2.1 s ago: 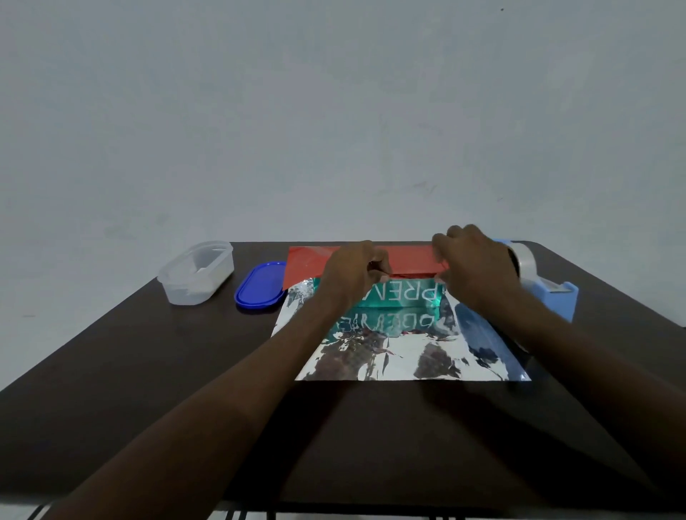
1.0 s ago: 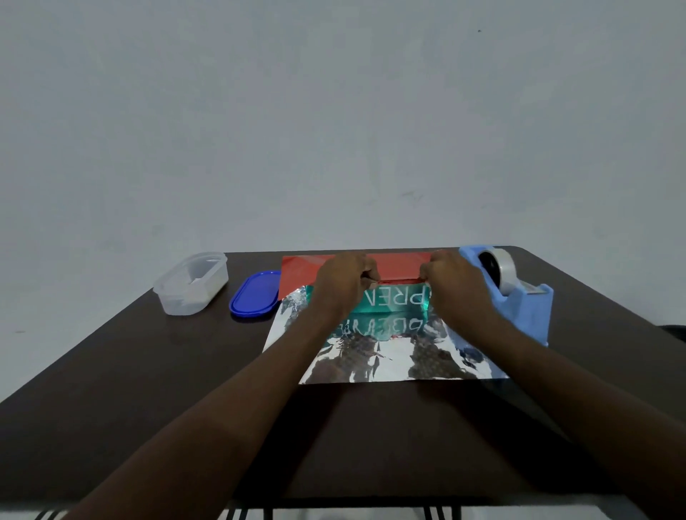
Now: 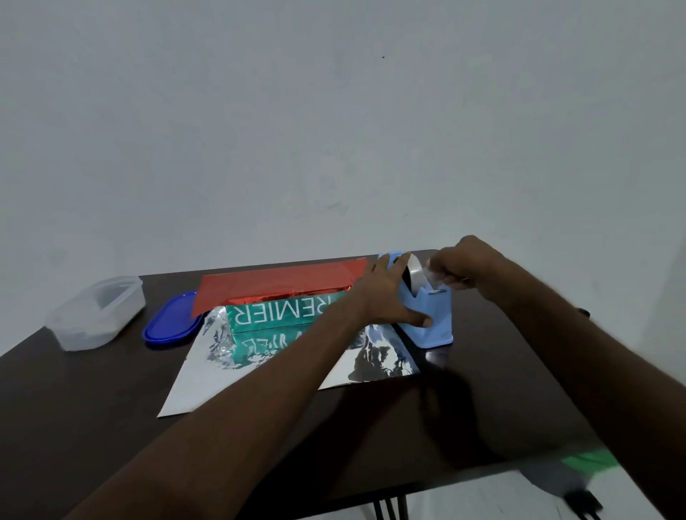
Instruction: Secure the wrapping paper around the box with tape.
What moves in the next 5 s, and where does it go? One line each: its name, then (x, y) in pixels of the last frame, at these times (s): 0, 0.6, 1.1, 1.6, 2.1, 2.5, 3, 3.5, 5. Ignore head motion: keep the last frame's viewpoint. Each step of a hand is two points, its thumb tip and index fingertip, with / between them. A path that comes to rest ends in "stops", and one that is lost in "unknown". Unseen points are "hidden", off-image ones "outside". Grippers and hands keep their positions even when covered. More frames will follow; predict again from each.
green Premier box: (287, 310) (287, 310) (287, 310) (290, 310) (280, 311) (270, 313) stops
piece of clear tape: hidden (442, 298) (435, 361) (288, 276) (281, 286) (248, 297) (259, 299) (262, 296) hidden
left hand: (428, 321)/(406, 250) (430, 322)/(413, 258) (389, 295)/(389, 258) (270, 298)/(277, 293) (233, 301)/(235, 298) (232, 299)/(234, 299) (229, 298)/(235, 300) (229, 300)/(232, 300) (244, 285)/(249, 274)
right hand: (439, 271)/(438, 274) (449, 305)/(447, 320) (435, 321)/(433, 331) (291, 273)/(298, 277) (286, 287)/(296, 291) (253, 296)/(262, 294) (264, 293)/(285, 273) (283, 291)/(279, 293) (301, 295)/(282, 293)

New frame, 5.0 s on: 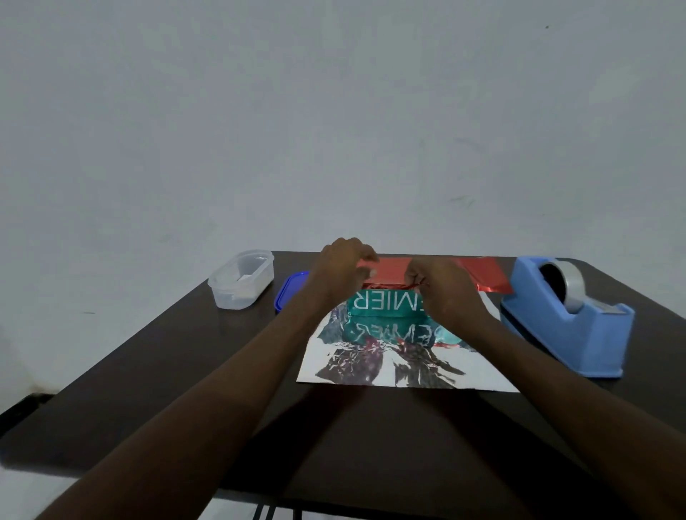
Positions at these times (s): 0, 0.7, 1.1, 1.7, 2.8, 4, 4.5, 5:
green Premier box: (399, 301) (408, 302) (408, 296) (392, 289) (423, 330) (426, 334) stops
red foil wrapping paper: (401, 325) (408, 324) (405, 315) (391, 308) (424, 327) (418, 323) (422, 318) (423, 327)
left hand: (372, 273)/(377, 262) (383, 264)/(380, 263) (418, 250)/(404, 254) (390, 245)/(383, 263) (388, 277)/(379, 286) (373, 259)/(381, 254) (368, 253)/(388, 239) (386, 294)/(394, 282)
right hand: (428, 290)/(410, 286) (453, 267)/(438, 259) (418, 287)/(417, 306) (402, 260)/(402, 281) (403, 274)/(416, 305) (419, 274)/(428, 282) (457, 252)/(444, 254) (443, 267)/(439, 268)

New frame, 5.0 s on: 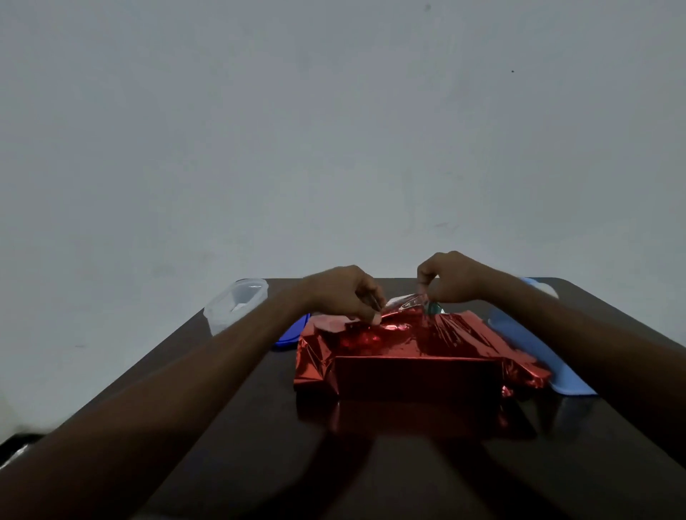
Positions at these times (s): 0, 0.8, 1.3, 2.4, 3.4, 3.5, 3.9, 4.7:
green Premier box: (416, 359) (412, 342) (410, 336) (391, 331) stops
red foil wrapping paper: (413, 352) (415, 333) (410, 330) (391, 326) stops
left hand: (376, 320)/(384, 309) (389, 349)/(385, 311) (389, 332)/(384, 306) (365, 306)/(357, 305) (371, 330)/(371, 305) (373, 331)/(370, 307) (325, 277)/(307, 297) (327, 274)/(324, 268)
right hand: (429, 292)/(426, 293) (466, 282)/(464, 280) (479, 286)/(471, 286) (392, 318)/(407, 310) (393, 297)/(407, 296) (385, 303)/(394, 288) (379, 308)/(390, 303) (383, 311)/(392, 306)

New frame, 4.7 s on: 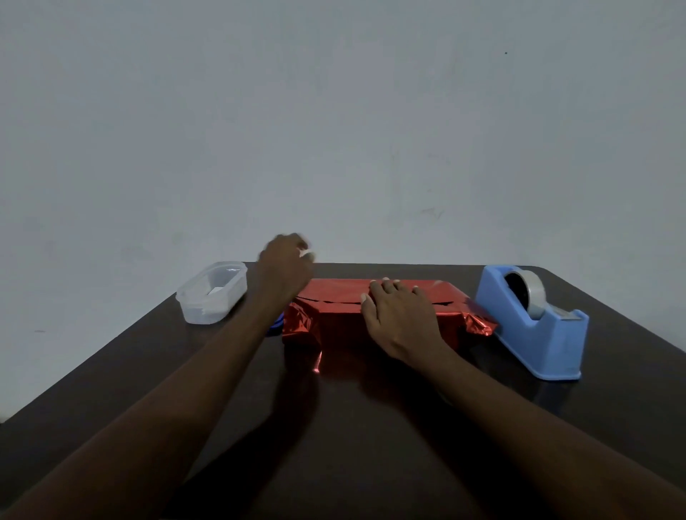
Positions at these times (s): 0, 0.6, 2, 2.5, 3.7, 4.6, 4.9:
green Premier box: (377, 315) (377, 314) (387, 312) (387, 311) (384, 309) (398, 310) (398, 310)
red foil wrapping paper: (377, 311) (377, 309) (387, 307) (387, 306) (384, 306) (396, 308) (395, 307)
left hand: (309, 257)/(307, 251) (361, 288)/(360, 275) (366, 301)/(373, 287) (372, 304)/(371, 289) (375, 297)/(374, 289) (384, 306)/(390, 289) (386, 307)/(390, 290)
right hand: (367, 296)/(376, 292) (394, 305)/(415, 293) (417, 305)/(417, 302) (425, 300)/(419, 290) (471, 289)/(474, 300) (578, 318)/(585, 323) (576, 315)/(582, 319)

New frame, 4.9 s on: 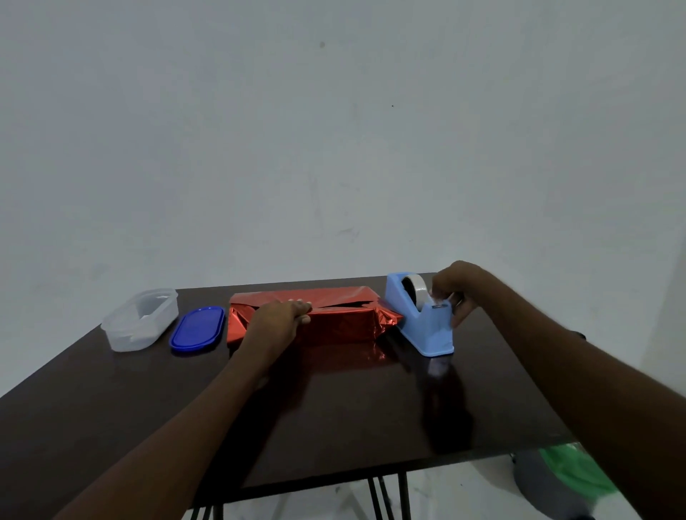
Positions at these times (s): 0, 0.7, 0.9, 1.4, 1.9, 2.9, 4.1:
piece of clear tape: hidden (438, 301) (442, 307) (444, 317) (371, 301) (313, 304) hidden
right hand: (442, 303)/(446, 305) (446, 309)/(454, 308) (449, 323)/(452, 324) (448, 321)/(444, 328) (376, 309)/(377, 312) (318, 304)/(322, 300) (326, 329)/(316, 299)

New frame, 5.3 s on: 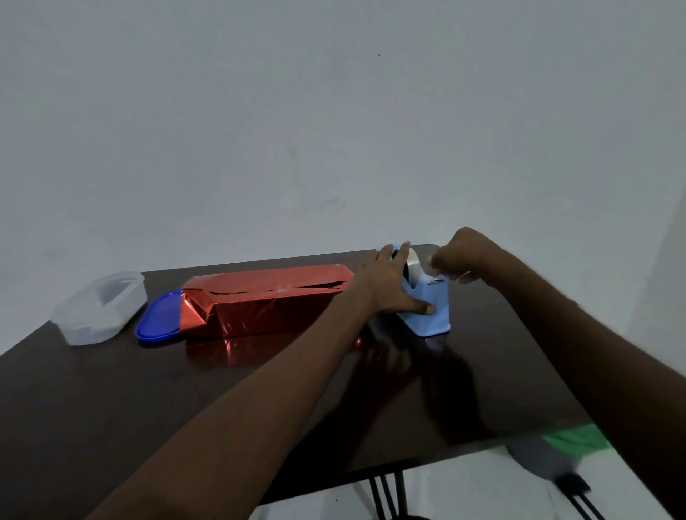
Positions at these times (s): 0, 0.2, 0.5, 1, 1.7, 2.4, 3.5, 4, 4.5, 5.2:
piece of clear tape: hidden hidden hidden (425, 251) (437, 313) (307, 252) (319, 283) (335, 275) hidden hidden
left hand: (432, 310)/(406, 241) (431, 309)/(407, 245) (432, 311)/(407, 246) (430, 309)/(402, 241) (426, 308)/(398, 248) (301, 288)/(303, 278) (300, 289)/(302, 276) (300, 289)/(302, 278) (300, 289)/(302, 278) (300, 287)/(298, 271)
right hand: (434, 269)/(443, 273) (434, 273)/(446, 276) (429, 276)/(439, 276) (435, 250)/(430, 256) (446, 310)/(444, 322) (312, 252)/(319, 262) (313, 286)/(334, 280) (344, 267)/(357, 256) (339, 305)/(332, 276) (385, 252)/(393, 262)

